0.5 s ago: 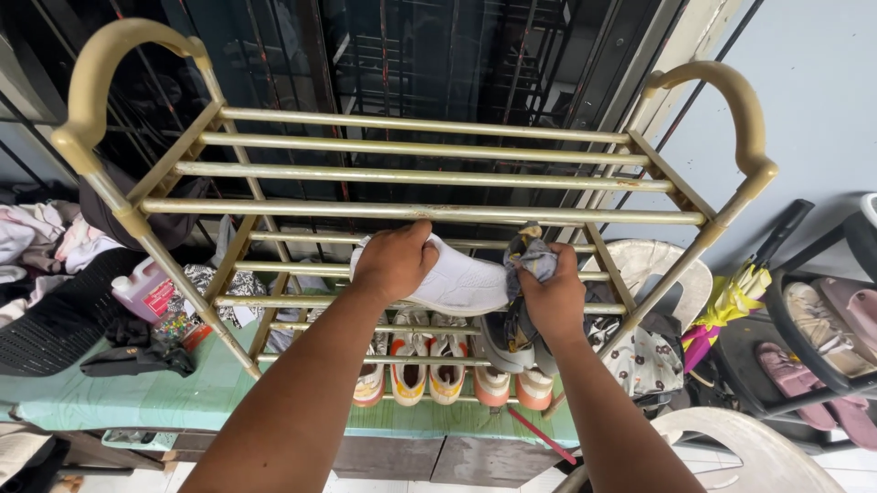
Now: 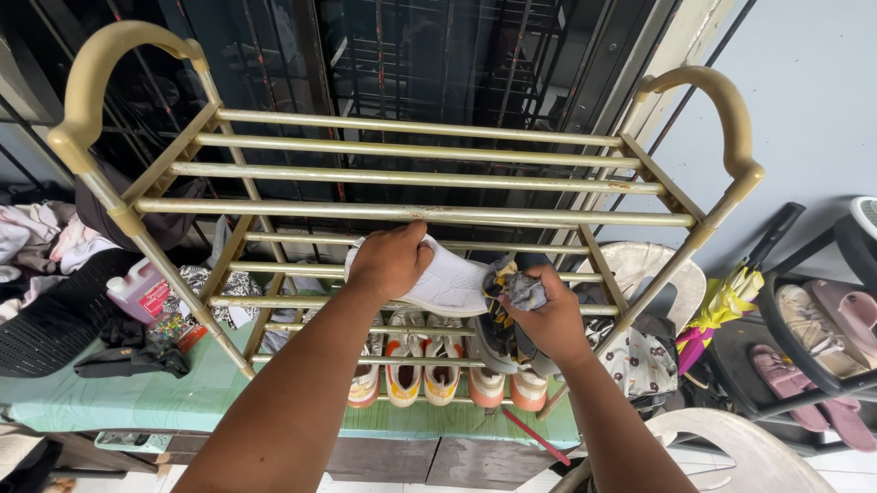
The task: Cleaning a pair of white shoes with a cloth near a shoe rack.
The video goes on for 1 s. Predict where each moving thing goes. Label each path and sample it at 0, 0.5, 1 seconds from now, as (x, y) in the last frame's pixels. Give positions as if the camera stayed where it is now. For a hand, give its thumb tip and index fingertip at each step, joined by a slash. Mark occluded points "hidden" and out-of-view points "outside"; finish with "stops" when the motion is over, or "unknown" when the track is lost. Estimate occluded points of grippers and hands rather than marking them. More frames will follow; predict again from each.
grey and yellow patterned cloth: (513, 289) (424, 309) (521, 310)
right hand: (501, 301)/(522, 282) (431, 337)/(426, 299) (524, 318)/(532, 304)

